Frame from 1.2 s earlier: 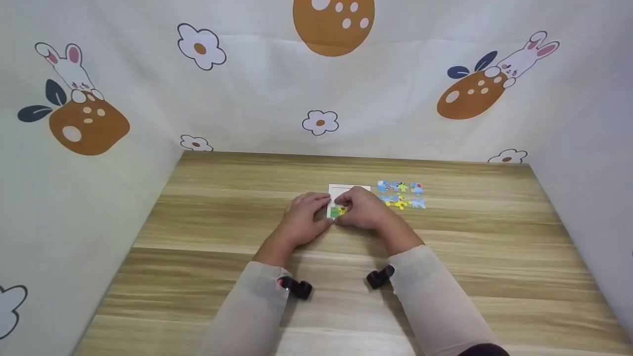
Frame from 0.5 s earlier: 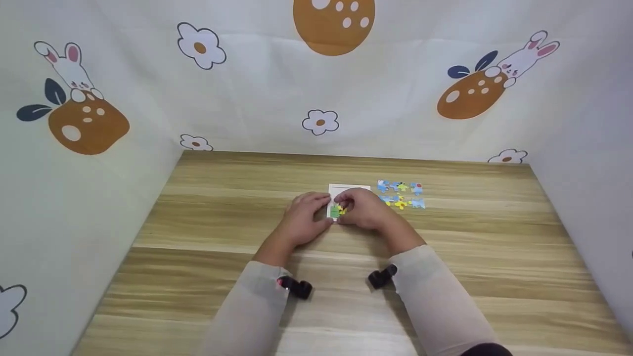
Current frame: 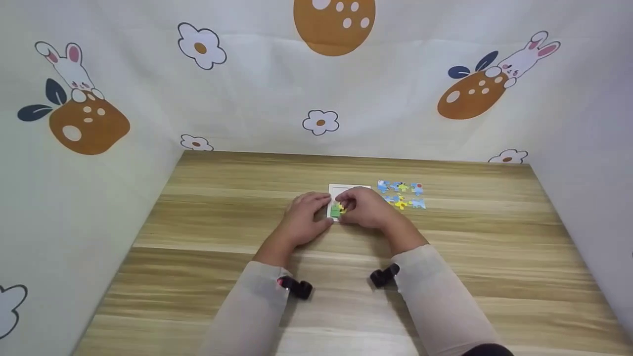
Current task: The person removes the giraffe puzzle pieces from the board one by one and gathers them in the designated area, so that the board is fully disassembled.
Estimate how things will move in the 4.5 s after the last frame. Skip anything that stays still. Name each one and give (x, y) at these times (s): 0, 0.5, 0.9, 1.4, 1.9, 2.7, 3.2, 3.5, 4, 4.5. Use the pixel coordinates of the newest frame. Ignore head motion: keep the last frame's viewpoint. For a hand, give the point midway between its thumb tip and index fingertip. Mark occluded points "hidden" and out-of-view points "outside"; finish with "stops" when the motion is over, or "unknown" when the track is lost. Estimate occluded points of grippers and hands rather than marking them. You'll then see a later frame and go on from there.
green and yellow corner puzzle piece: (337, 210) (359, 201) (384, 202) (385, 213) (386, 217) hidden hidden hidden hidden hidden
yellow giraffe legs puzzle piece: hidden (348, 211) (348, 211) (348, 211) (348, 211) (348, 211) (348, 213) (347, 213) (349, 212) (367, 202)
right hand: (334, 214) (357, 205) (382, 207) (385, 219) (383, 222) (343, 212) (343, 218) (342, 217) (343, 217) (363, 207)

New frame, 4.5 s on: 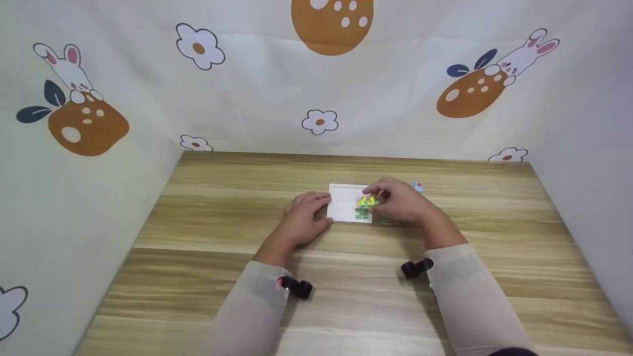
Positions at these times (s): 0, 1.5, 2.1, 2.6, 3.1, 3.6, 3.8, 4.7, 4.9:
yellow giraffe legs puzzle piece: (367, 202) (401, 216) hidden hidden hidden hidden hidden (402, 217) (402, 217)
green corner puzzle piece: (362, 213) (362, 213) (362, 213) (362, 213) (361, 212) (361, 211) (361, 211) (391, 204) (409, 204)
right hand: (362, 206) (398, 219) (376, 215) (360, 216) (358, 218) (360, 216) (360, 215) (389, 208) (407, 209)

